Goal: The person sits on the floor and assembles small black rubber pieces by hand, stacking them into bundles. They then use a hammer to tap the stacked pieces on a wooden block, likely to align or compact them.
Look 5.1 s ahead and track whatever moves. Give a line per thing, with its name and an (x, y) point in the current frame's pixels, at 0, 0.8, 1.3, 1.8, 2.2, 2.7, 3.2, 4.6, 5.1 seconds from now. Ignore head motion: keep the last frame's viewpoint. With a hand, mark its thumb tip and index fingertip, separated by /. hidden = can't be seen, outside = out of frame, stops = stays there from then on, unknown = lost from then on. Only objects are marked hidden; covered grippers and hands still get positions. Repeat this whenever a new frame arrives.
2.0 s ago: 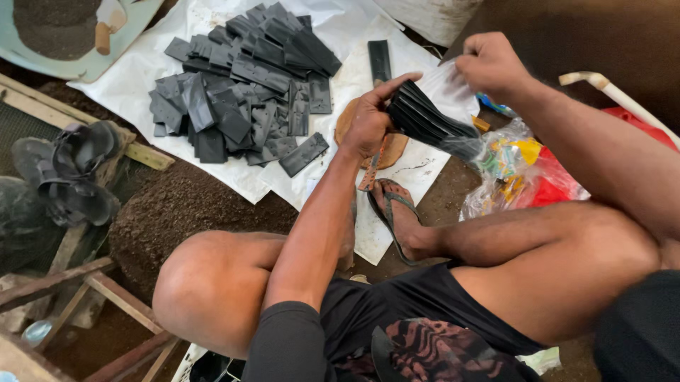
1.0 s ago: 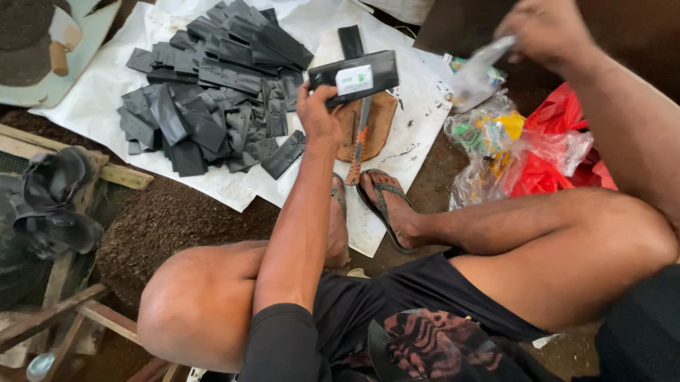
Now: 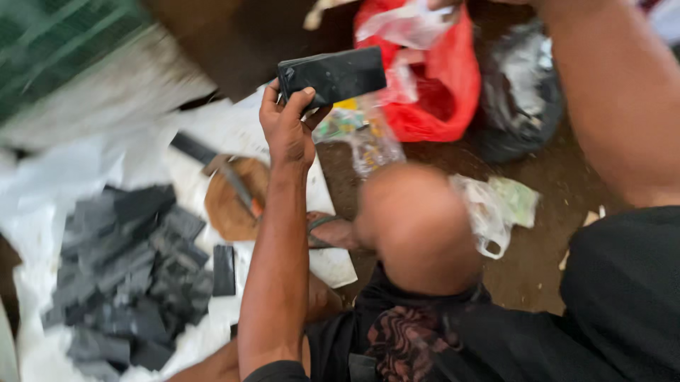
stack of black plastic pieces: (331, 76) (379, 76) (214, 100) (187, 159) (159, 191) (154, 225) (171, 211) (197, 191) (200, 192)
claw hammer with orange grip: (242, 191) (242, 191) (242, 191) (242, 191) (242, 191) (255, 200) (301, 158) (277, 183) (277, 183)
left hand: (309, 91)/(295, 78) (343, 79)/(341, 69) (186, 106)/(174, 89) (154, 175)/(134, 154) (154, 177)/(164, 172) (134, 217)/(150, 207) (166, 204)/(175, 194) (202, 183)/(197, 181) (220, 186)/(201, 178)
right hand: (444, 26)/(437, 19) (506, 100)/(516, 92) (447, 78)/(447, 50) (236, 163)/(197, 137) (202, 202)/(179, 172) (244, 204)/(259, 187) (287, 162)/(294, 144) (229, 177)/(226, 174) (225, 186)/(220, 181)

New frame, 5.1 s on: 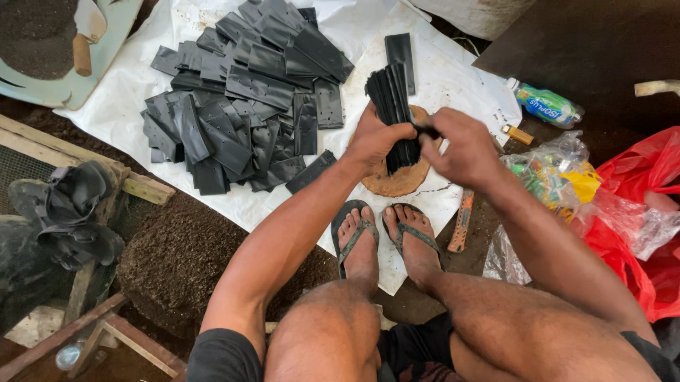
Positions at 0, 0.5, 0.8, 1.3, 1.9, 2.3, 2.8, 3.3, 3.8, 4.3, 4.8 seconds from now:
stack of black plastic pieces: (394, 117) (389, 140) (388, 138) (380, 122) (393, 121) (394, 123) (389, 127) (385, 134) (373, 124) (385, 125) (390, 122)
flat black plastic piece: hidden (421, 138) (440, 117) (441, 75) stops
flat black plastic piece: hidden hidden hidden hidden hidden hidden hidden (419, 128) (475, 96) (439, 92) (439, 92)
left hand: (411, 130)/(402, 103) (401, 148)/(401, 132) (389, 147)/(398, 125) (386, 121)/(391, 113) (406, 125)/(392, 102) (411, 132)/(394, 104) (404, 136)/(395, 112) (394, 141)/(394, 127) (376, 122)/(389, 114) (400, 124)/(389, 108) (409, 133)/(393, 108)
right hand: (424, 140)/(425, 131) (426, 149)/(429, 146) (452, 120)/(455, 119) (462, 95)/(473, 81) (420, 134)/(418, 128) (419, 132)/(419, 134) (411, 147)/(412, 136) (425, 133)/(428, 132) (480, 86)/(480, 78) (413, 143)/(413, 131) (419, 134)/(416, 132)

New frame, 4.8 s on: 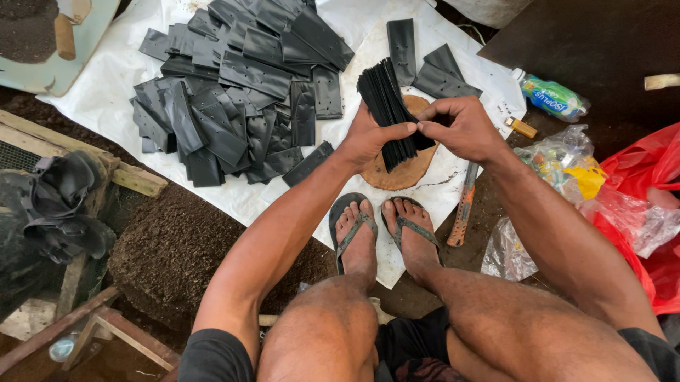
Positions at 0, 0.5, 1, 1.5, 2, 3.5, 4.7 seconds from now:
flat black plastic piece: hidden hidden hidden (444, 103) (468, 72) stops
left hand: (411, 126)/(395, 99) (405, 125)/(396, 100) (408, 128)/(398, 105) (396, 125)/(403, 110) (391, 99)/(398, 94) (417, 112)/(409, 94) (414, 113)/(411, 103)
right hand: (421, 126)/(418, 124) (419, 131)/(415, 123) (412, 132)/(413, 130) (449, 99)/(449, 101) (466, 110)/(468, 111) (425, 118)/(427, 119) (427, 117)/(429, 119)

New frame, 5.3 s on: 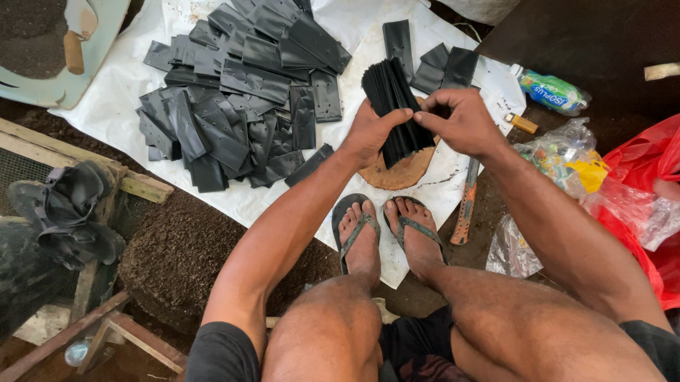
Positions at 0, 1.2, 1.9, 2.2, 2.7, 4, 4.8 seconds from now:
stack of black plastic pieces: (396, 110) (386, 119) (382, 107) (382, 109) (381, 122) (389, 102) (393, 106)
flat black plastic piece: hidden (417, 118) (430, 66) stops
left hand: (409, 112)/(408, 102) (390, 117)/(395, 110) (378, 95)/(396, 98) (383, 97)/(390, 93) (392, 121)/(396, 106) (395, 94)/(394, 80) (411, 100)/(399, 84)
right hand: (416, 116)/(422, 118) (430, 126)/(428, 119) (429, 123)/(430, 89) (417, 130)/(414, 107) (428, 130)/(424, 112) (406, 136)/(413, 108) (423, 130)/(424, 113)

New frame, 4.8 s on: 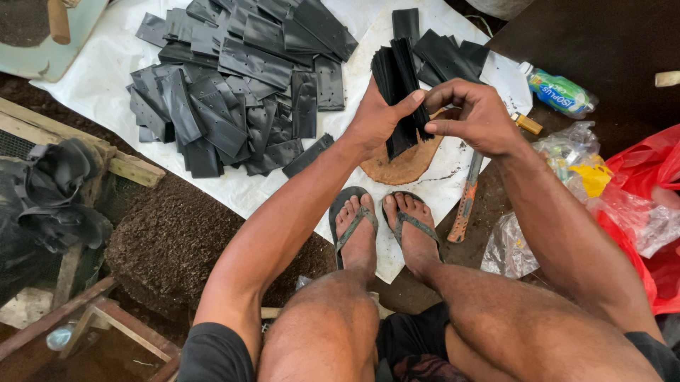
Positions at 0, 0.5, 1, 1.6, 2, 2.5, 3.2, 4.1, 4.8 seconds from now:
stack of black plastic pieces: (401, 98) (403, 103) (405, 104) (405, 104) (406, 108) (411, 106) (396, 116) (397, 103) (399, 103)
flat black plastic piece: hidden hidden hidden hidden hidden (430, 96) (423, 98) (451, 59) hidden
left hand: (420, 93)/(407, 75) (419, 95)/(417, 95) (424, 99)/(417, 93) (416, 106)/(410, 91) (418, 109)/(418, 97) (422, 130)/(418, 91) (404, 120)/(402, 93) (415, 91)/(408, 79) (417, 86)/(415, 86)
right hand: (430, 125)/(432, 107) (430, 115)/(433, 107) (435, 113)/(435, 110) (429, 116)/(431, 112) (429, 119)/(433, 117) (431, 116)/(434, 115) (440, 111)/(443, 106) (423, 108)/(423, 98) (433, 107)/(433, 98)

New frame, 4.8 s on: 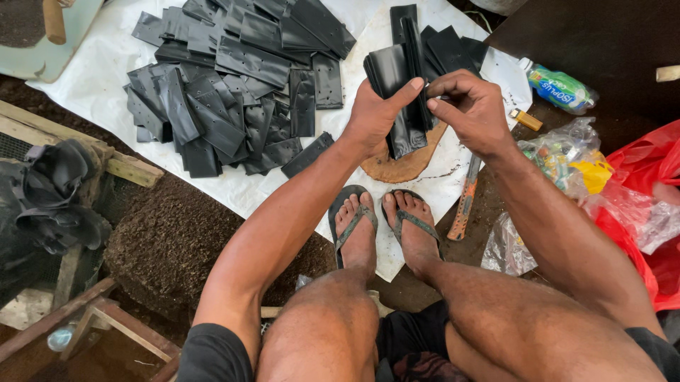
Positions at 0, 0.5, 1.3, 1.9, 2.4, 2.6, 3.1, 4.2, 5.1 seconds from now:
stack of black plastic pieces: (397, 101) (404, 102) (404, 105) (387, 91) (390, 107) (393, 103) (390, 97) (400, 100) (378, 97)
flat black plastic piece: hidden (430, 71) (454, 60) (483, 54) hidden hidden hidden hidden hidden
flat black plastic piece: hidden hidden hidden (397, 67) (419, 76) (453, 59) (448, 54) hidden hidden
flat black plastic piece: hidden hidden hidden hidden hidden hidden (422, 95) (435, 92) (456, 61)
left hand: (415, 84)/(413, 83) (420, 92)/(412, 87) (426, 100)/(420, 83) (397, 79)/(391, 72) (401, 78)/(406, 77) (376, 72)/(407, 79) (400, 73)/(409, 77) (421, 95)/(418, 84) (381, 72)/(388, 59)
right hand: (431, 104)/(432, 95) (431, 99)/(436, 103) (443, 86)/(445, 95) (479, 60)/(481, 52) (436, 102)/(434, 93) (456, 74)/(455, 65) (426, 108)/(427, 100) (444, 90)/(432, 97) (468, 58)/(472, 51)

